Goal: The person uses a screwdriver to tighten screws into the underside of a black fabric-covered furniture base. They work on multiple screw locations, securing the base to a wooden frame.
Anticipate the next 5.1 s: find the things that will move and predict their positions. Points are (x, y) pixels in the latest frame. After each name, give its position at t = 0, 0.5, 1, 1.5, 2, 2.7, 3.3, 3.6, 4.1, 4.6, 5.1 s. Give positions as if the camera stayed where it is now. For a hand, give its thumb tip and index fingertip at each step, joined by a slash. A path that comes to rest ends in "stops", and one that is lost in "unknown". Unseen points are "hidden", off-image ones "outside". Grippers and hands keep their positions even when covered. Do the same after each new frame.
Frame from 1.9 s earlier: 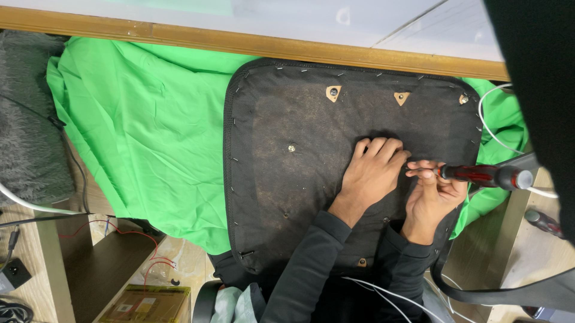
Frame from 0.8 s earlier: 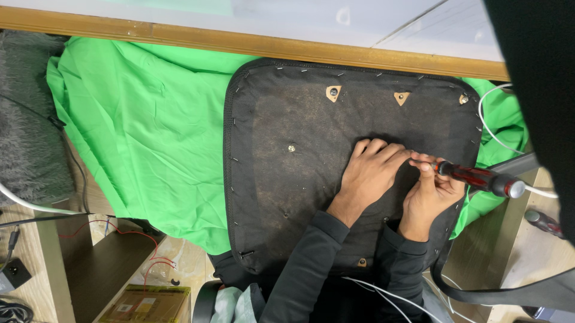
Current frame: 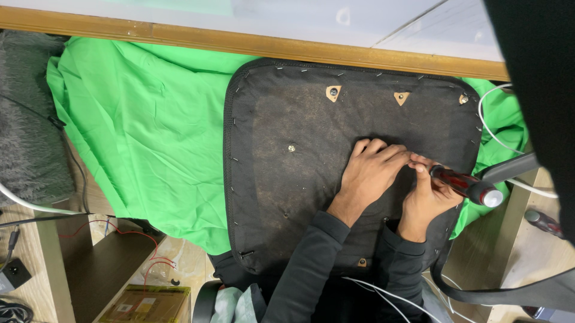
red and black screwdriver: (453, 179) (460, 179) (456, 171) (450, 163) (449, 164) (441, 167) (447, 171) (458, 174) (460, 171) (452, 171) (453, 174)
right hand: (420, 162)/(430, 164) (423, 162)/(448, 156) (420, 160)/(450, 157) (419, 161)/(458, 156) (419, 157)/(453, 153) (421, 168)/(440, 154) (420, 166)/(445, 159) (428, 166)/(454, 161) (430, 165)/(468, 159) (425, 165)/(447, 161) (426, 169)/(453, 153)

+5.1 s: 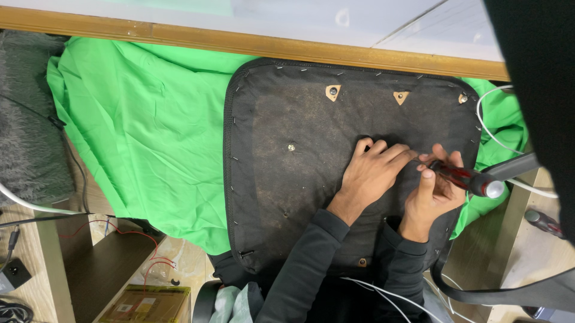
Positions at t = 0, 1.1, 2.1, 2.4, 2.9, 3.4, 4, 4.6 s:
red and black screwdriver: (453, 174) (443, 168) (450, 180) (444, 173) (444, 181) (433, 174) (433, 177) (429, 178)
right hand: (426, 168)/(453, 153) (421, 164)/(444, 158) (420, 167)/(463, 165) (421, 169)/(470, 164) (418, 172)/(475, 171) (412, 169)/(461, 172) (408, 167)/(458, 170) (401, 169)/(455, 168)

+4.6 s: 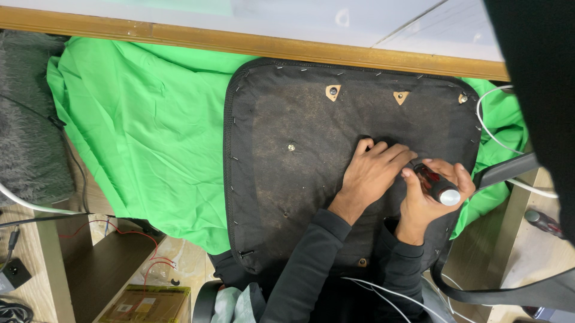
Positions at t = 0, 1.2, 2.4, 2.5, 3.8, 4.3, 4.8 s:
red and black screwdriver: (429, 179) (436, 170) (454, 171) (450, 172) (471, 177) stops
left hand: (403, 166)/(412, 153) (405, 165)/(414, 152) (404, 165)/(415, 151) (404, 166)/(415, 151) (399, 168)/(418, 142) (398, 167)/(417, 138) (396, 160)/(406, 127)
right hand: (402, 169)/(455, 168) (417, 171)/(455, 161) (426, 171)/(476, 163) (425, 169)/(475, 162) (443, 173)/(483, 162) (444, 175)/(480, 163) (449, 175)/(477, 160)

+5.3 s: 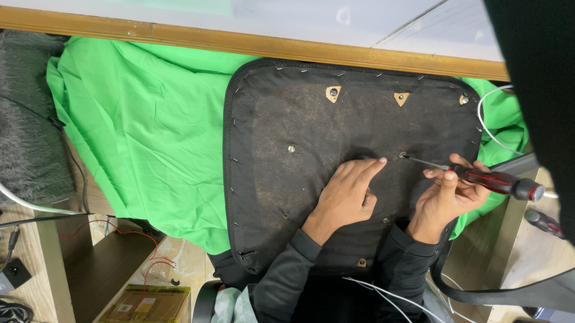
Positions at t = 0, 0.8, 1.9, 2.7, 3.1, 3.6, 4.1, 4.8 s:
red and black screwdriver: (478, 177) (467, 195) (472, 185) (471, 182) (477, 179) (438, 189) (339, 164) (337, 170)
left hand: (367, 190)/(382, 158) (370, 184)/(384, 166) (371, 185)/(383, 171) (371, 186)/(381, 174) (373, 188)/(383, 178) (319, 180)/(325, 169) (278, 142)/(283, 139) (286, 145)/(293, 138)
right hand: (450, 169)/(478, 163) (451, 184)/(482, 169) (445, 170)/(492, 170) (447, 176)/(503, 174) (445, 170)/(502, 173) (417, 196)/(461, 162) (318, 162)/(367, 129) (318, 169)/(360, 135)

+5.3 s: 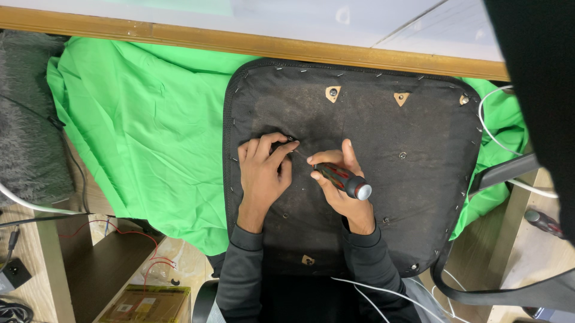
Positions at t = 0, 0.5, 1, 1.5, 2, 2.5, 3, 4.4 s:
red and black screwdriver: (333, 175) (340, 178) (349, 173) (347, 174) (350, 174) (342, 171) (343, 169) (367, 154)
left hand: (284, 156)/(296, 144) (287, 157)/(294, 143) (293, 153)/(293, 144) stops
right hand: (313, 175)/(348, 140) (319, 178)/(357, 143) (327, 172)/(368, 138) (325, 173)/(363, 140) (320, 177)/(359, 138) (321, 175)/(355, 143) (321, 174)/(332, 157) (352, 144)/(349, 133)

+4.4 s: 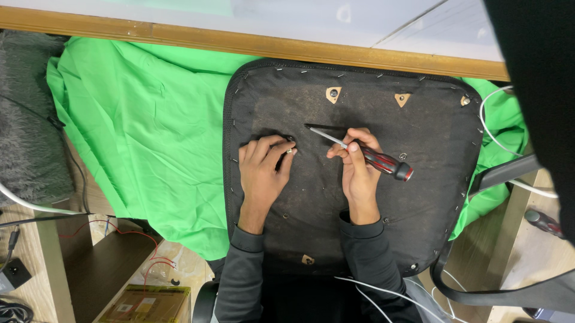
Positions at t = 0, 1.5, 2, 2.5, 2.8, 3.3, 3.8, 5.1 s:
red and black screwdriver: (367, 154) (364, 164) (363, 166) (361, 166) (362, 166) (346, 160) (366, 158) (334, 184)
small metal screw: (291, 151) (291, 147) hidden hidden hidden hidden (295, 160) (298, 165)
right hand: (352, 144)/(350, 134) (374, 154)/(348, 143) (372, 156)/(347, 145) (369, 157)/(345, 145) (357, 158)/(346, 146) (324, 151)/(332, 144) (347, 153)/(360, 129) (304, 186)/(333, 154)

